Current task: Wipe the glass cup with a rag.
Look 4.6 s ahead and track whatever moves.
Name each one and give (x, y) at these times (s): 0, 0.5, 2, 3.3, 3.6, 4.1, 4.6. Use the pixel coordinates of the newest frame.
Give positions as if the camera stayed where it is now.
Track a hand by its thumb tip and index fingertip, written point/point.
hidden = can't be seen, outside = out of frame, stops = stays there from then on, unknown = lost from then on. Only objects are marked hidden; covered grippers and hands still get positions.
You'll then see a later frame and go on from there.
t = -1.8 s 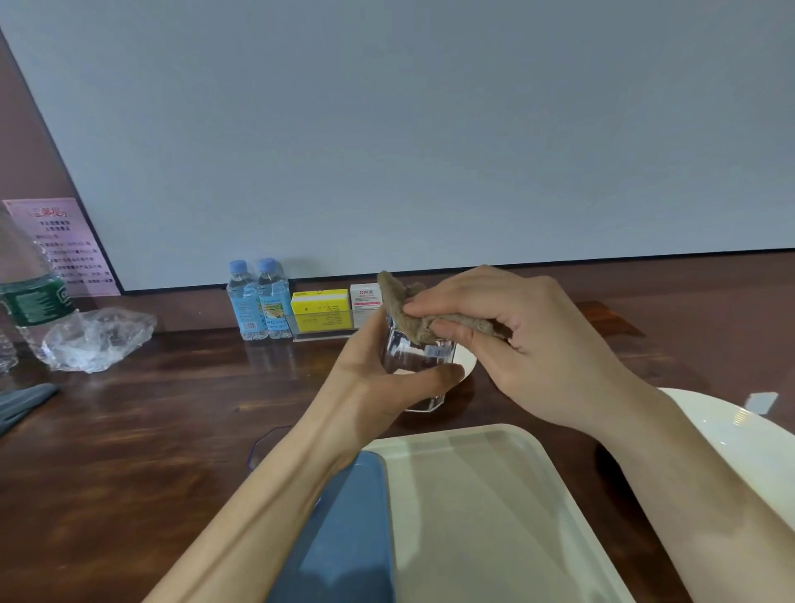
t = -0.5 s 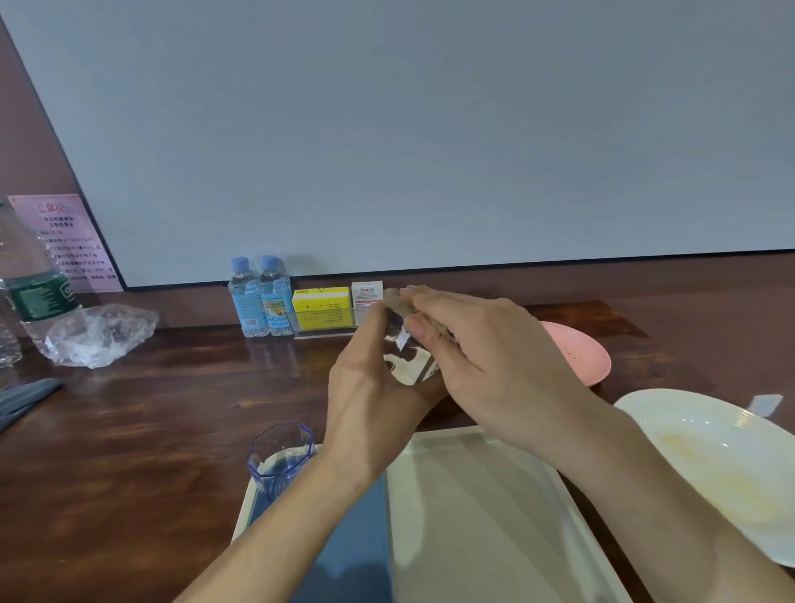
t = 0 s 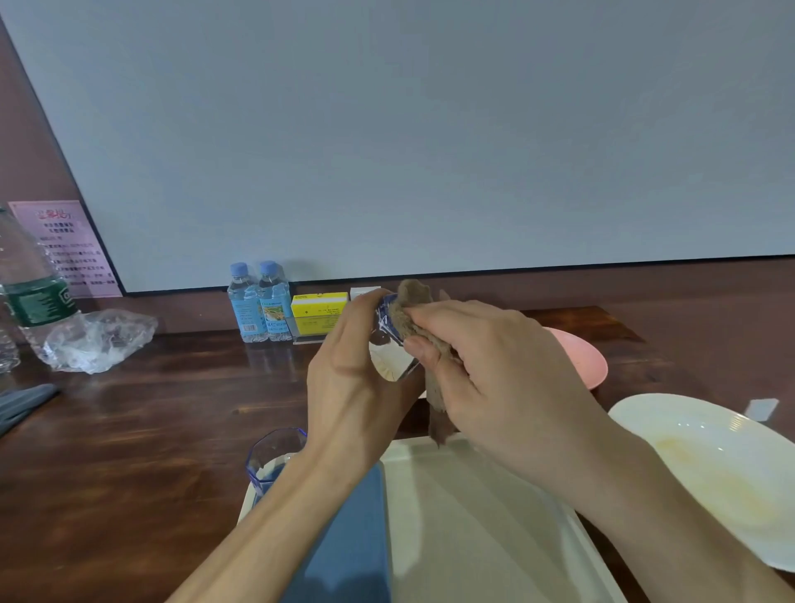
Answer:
clear blue glass cup: (393, 338) (385, 332) (400, 387) (402, 369) (389, 357) (397, 350) (394, 346)
brown rag: (421, 333) (411, 347) (426, 383) (415, 348) (418, 374) (426, 368) (424, 366)
left hand: (422, 358)/(399, 295) (406, 350)/(392, 298) (406, 338)/(431, 357) (398, 321)/(425, 343) (386, 320)/(425, 330) (388, 314)/(424, 327) (396, 319)/(430, 328)
right hand: (419, 334)/(405, 335) (417, 337)/(403, 332) (437, 355)/(416, 351) (438, 338)/(426, 341) (426, 337)/(430, 339) stops

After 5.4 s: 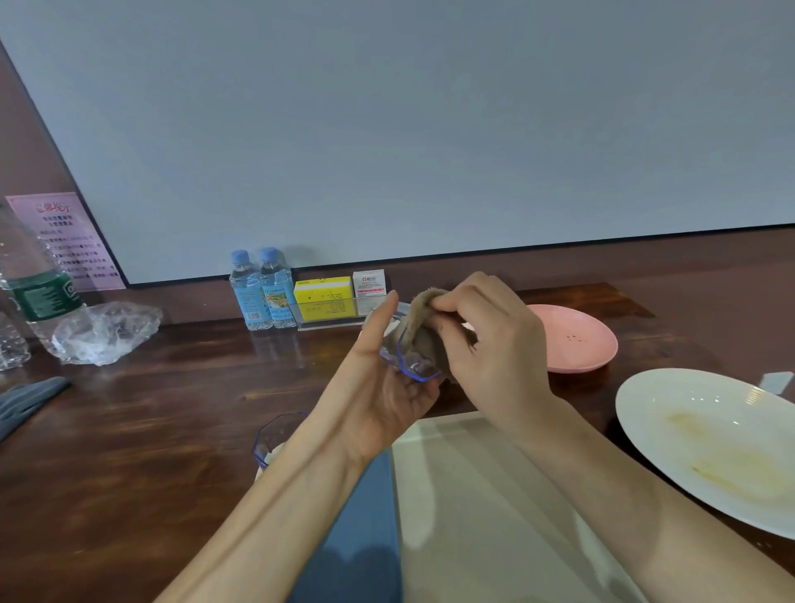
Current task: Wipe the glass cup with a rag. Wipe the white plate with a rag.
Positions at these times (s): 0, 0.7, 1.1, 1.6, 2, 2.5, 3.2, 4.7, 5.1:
clear blue glass cup: (410, 344) (403, 323) (430, 319) (430, 332) (363, 423) (302, 493) (270, 498) stops
brown rag: (425, 331) (438, 347) (458, 356) (482, 373) (413, 412) (385, 439) (369, 434) (517, 344) (520, 333)
small white plate: (437, 369) (437, 369) (437, 369) (437, 369) (437, 369) (437, 369) (437, 369) (425, 346) (426, 339)
left hand: (406, 296)/(443, 315) (412, 300)/(436, 304) (446, 341)/(407, 291) (416, 364)/(400, 304) (404, 448)/(371, 393) (341, 527)/(285, 472) (308, 513)/(209, 447) (406, 358)/(371, 369) (404, 370)/(393, 367)
right hand: (442, 305)/(440, 308) (441, 311)/(442, 323) (458, 319)/(444, 333) (461, 342)/(456, 363) (388, 374)/(387, 402) (366, 405)/(357, 418) (375, 409)/(366, 405) (507, 306)/(499, 314) (517, 291)/(505, 298)

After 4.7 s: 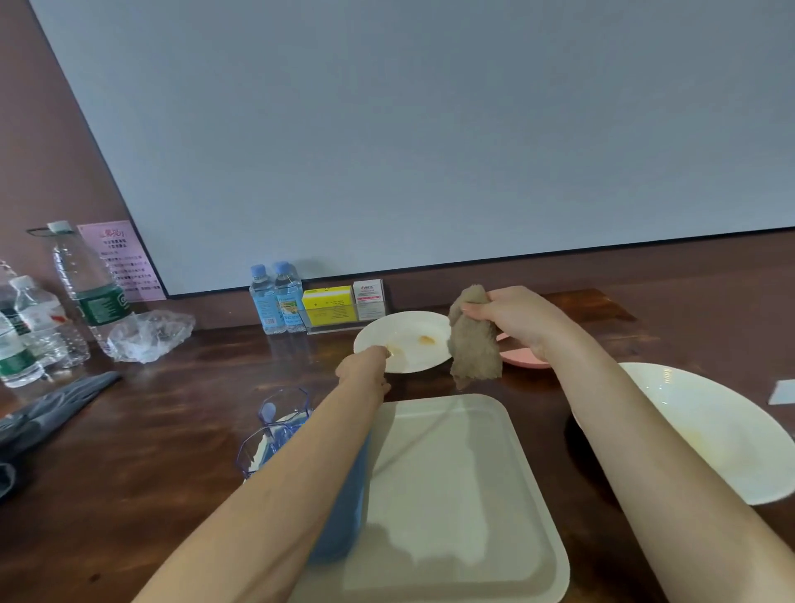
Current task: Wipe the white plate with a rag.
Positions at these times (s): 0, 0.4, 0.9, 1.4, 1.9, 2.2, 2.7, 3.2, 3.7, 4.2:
brown rag: (473, 337) (475, 327) (470, 323) (394, 348) (415, 324) (381, 334) (388, 341) (401, 331) (372, 386) (353, 439)
small white plate: (405, 342) (408, 337) (409, 334) (429, 375) (408, 359) (423, 355) (418, 365) (419, 371) (404, 410) (404, 432)
left hand: (390, 354)/(364, 365) (391, 365)/(384, 364) (398, 341)/(391, 349) (365, 349)/(386, 359) (354, 320)/(379, 327) (364, 313)/(395, 317) (374, 314)/(393, 323) (367, 319)/(389, 328) (334, 368)/(378, 362) (332, 382)/(378, 379)
right hand: (463, 305)/(459, 312) (470, 292)/(463, 298) (466, 288)/(460, 292) (405, 359)/(390, 356) (434, 326)/(423, 322) (392, 343)/(383, 334) (396, 354)/(385, 337) (416, 333)/(403, 329) (391, 389)/(375, 380) (376, 442)/(366, 449)

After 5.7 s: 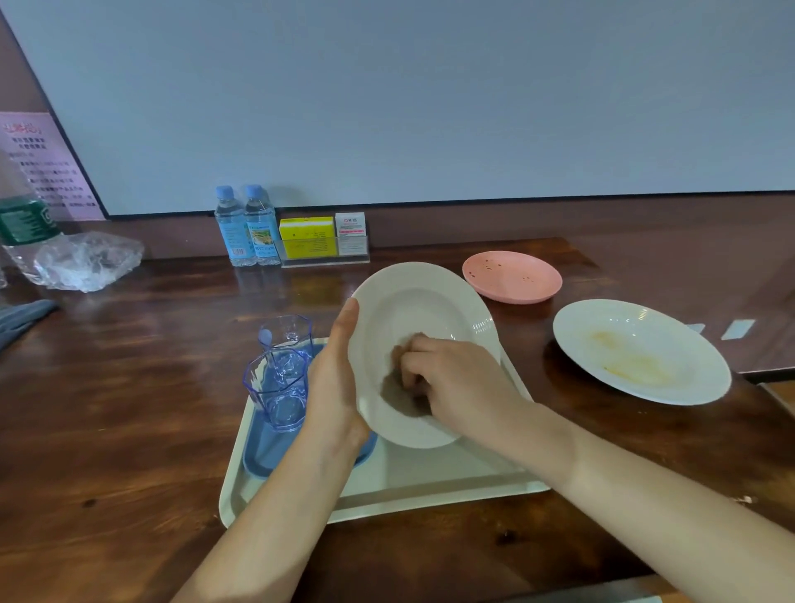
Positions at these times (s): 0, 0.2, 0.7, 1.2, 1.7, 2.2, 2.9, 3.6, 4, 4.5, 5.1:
brown rag: (402, 383) (400, 373) (436, 338) (387, 398) (373, 340) (404, 289) (469, 318) (471, 352) (430, 400) (394, 447) (387, 305)
small white plate: (424, 354) (429, 357) (428, 363) (436, 376) (434, 373) (441, 373) (422, 348) (418, 346) (423, 336) (424, 341) (439, 351)
left hand: (358, 297)/(384, 310) (369, 301)/(390, 312) (353, 311)/(382, 312) (342, 310)/(407, 335) (344, 305)/(394, 306) (377, 308)/(398, 317) (350, 311)/(372, 307) (350, 306)/(376, 304) (344, 305)/(378, 304) (336, 296)/(374, 340) (365, 311)/(389, 299)
right hand: (425, 390)/(415, 394) (419, 375)/(409, 382) (463, 341)/(448, 338) (394, 400)/(378, 388) (385, 345)/(366, 333) (418, 296)/(408, 293) (489, 331)/(483, 330) (495, 369)/(492, 370) (453, 422)/(450, 421) (394, 420)/(393, 418) (401, 285)/(396, 277)

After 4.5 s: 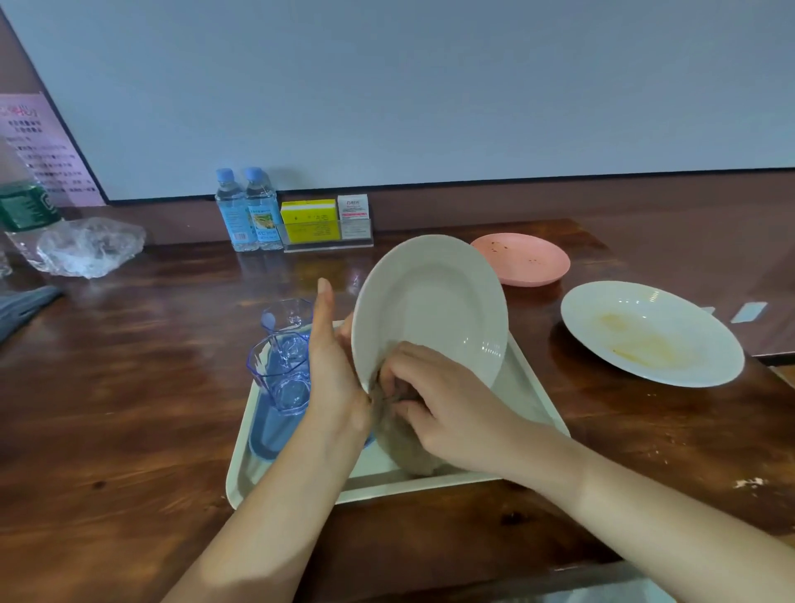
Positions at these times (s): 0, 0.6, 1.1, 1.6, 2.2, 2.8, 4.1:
brown rag: (400, 430) (391, 288) (488, 327) (489, 256) (425, 401) (405, 341) (448, 335)
small white plate: (430, 323) (445, 334) (419, 314) (459, 308) (420, 346) (416, 369) (417, 373)
left hand: (339, 278)/(379, 323) (368, 294)/(393, 282) (338, 291)/(372, 278) (393, 296)/(379, 287) (362, 306)/(394, 326) (332, 311)/(394, 327) (340, 313)/(377, 330)
right hand: (400, 403)/(398, 401) (406, 267)/(400, 259) (495, 310)/(512, 303) (499, 268)/(506, 264) (445, 368)/(445, 371) (424, 360)/(399, 339) (475, 366)/(449, 347)

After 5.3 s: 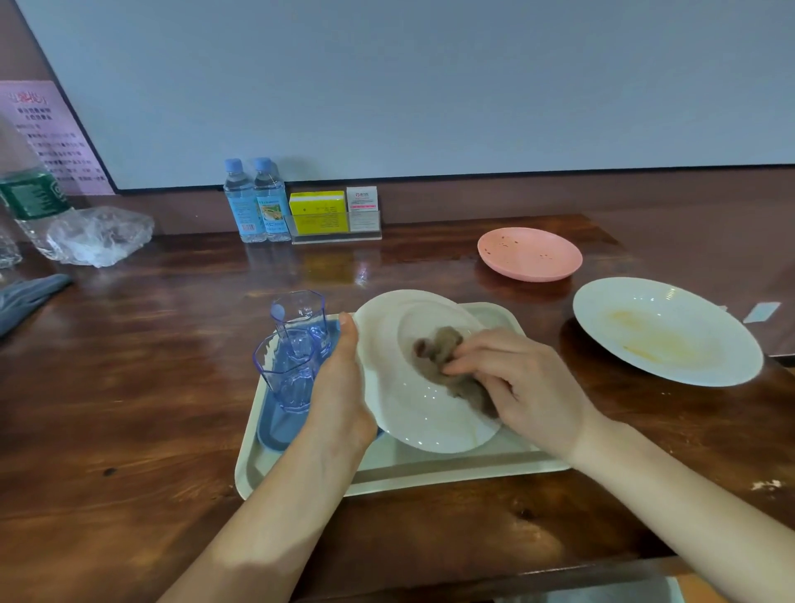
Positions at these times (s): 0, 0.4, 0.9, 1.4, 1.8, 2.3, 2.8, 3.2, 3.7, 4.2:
brown rag: (447, 362) (411, 321) (481, 348) (432, 378) (384, 306) (413, 293) (413, 280) (438, 272) (455, 255) (492, 278)
small white plate: (427, 370) (433, 362) (437, 379) (426, 356) (433, 357) (434, 357) (441, 354) (438, 351) (441, 338) (425, 320)
left hand: (352, 312)/(387, 323) (361, 305)/(402, 318) (360, 315)/(393, 321) (341, 296)/(433, 322) (332, 290)/(423, 296) (419, 326)/(440, 313) (432, 353)/(444, 320) (425, 349)/(439, 325) (423, 329)/(430, 314) (404, 324)/(412, 295)
right hand: (482, 366)/(449, 370) (436, 335)/(409, 316) (513, 369)/(483, 348) (458, 403)/(428, 398) (412, 334)/(382, 303) (426, 288)/(394, 275) (442, 282)/(402, 271) (472, 287)/(431, 269) (494, 269)/(454, 253) (515, 290)/(490, 262)

